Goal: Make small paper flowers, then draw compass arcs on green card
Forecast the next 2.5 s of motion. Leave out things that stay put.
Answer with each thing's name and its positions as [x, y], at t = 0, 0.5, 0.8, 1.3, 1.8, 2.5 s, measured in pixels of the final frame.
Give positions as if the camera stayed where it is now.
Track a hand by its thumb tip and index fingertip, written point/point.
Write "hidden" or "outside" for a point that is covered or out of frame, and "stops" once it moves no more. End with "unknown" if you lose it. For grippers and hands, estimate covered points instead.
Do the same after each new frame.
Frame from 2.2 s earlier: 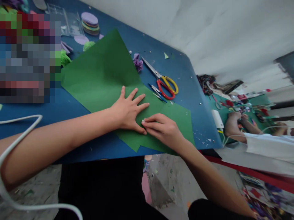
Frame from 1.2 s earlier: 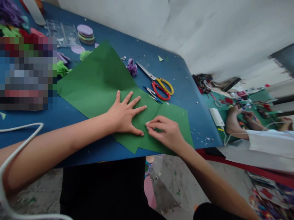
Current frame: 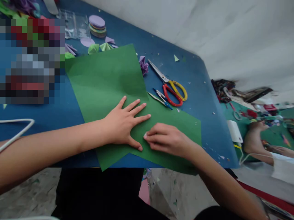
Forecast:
small white eraser: [146, 135] [143, 135] [146, 128] [147, 116] [149, 118] [171, 115]
right hand: [150, 135]/[147, 135] [149, 133]/[146, 133] [149, 133]/[145, 133] [146, 127]/[142, 128] [147, 129]/[144, 128] [162, 116]/[157, 108]

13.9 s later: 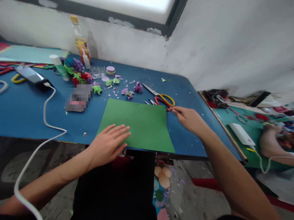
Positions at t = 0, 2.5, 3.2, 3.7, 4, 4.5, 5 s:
green card sheet: [137, 125] [137, 125] [137, 125] [137, 125] [127, 118] [126, 119] [132, 122]
blue and silver drawing compass: [152, 103] [152, 103] [144, 108] [162, 100] [161, 101] [159, 103] [160, 109]
left hand: [125, 142]/[130, 134] [155, 153]/[158, 141] [135, 108]/[135, 110] [151, 147]/[148, 144] [147, 141]/[146, 142] [145, 143]/[149, 140] [143, 125]/[142, 126]
right hand: [172, 109]/[167, 111] [145, 101]/[144, 101] [151, 104]/[149, 103] [171, 93]/[172, 91] [173, 93]/[173, 92] [169, 95]/[169, 93] [167, 100]/[166, 94]

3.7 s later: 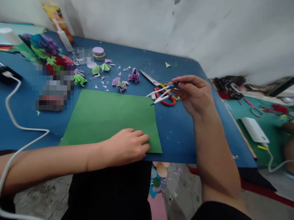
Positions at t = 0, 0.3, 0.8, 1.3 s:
green card sheet: [113, 119] [113, 118] [113, 119] [121, 124]
blue and silver drawing compass: [162, 93] [161, 94] [158, 96] [159, 106]
left hand: [144, 154]/[141, 149] [140, 146]/[140, 146] [139, 148]/[143, 144] [134, 128]/[134, 127]
right hand: [176, 83]/[177, 81] [178, 83]/[179, 81] [172, 85]/[173, 83] [169, 95]/[169, 85]

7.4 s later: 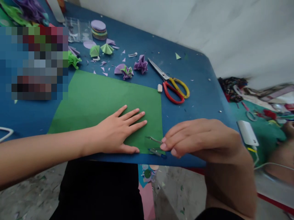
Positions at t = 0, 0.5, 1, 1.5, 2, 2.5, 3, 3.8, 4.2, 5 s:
blue and silver drawing compass: [157, 147] [153, 150] [159, 147] [154, 134] [154, 135] [152, 136] [153, 144] [156, 147] [155, 148] [152, 147]
right hand: [182, 151]/[170, 158] [186, 159]/[167, 162] [189, 147]/[177, 153] [171, 133]/[171, 132] [168, 134]/[165, 133] [166, 133]/[162, 135] [170, 138]/[164, 143] [180, 146]/[169, 152] [181, 150]/[168, 153] [165, 144]/[156, 152]

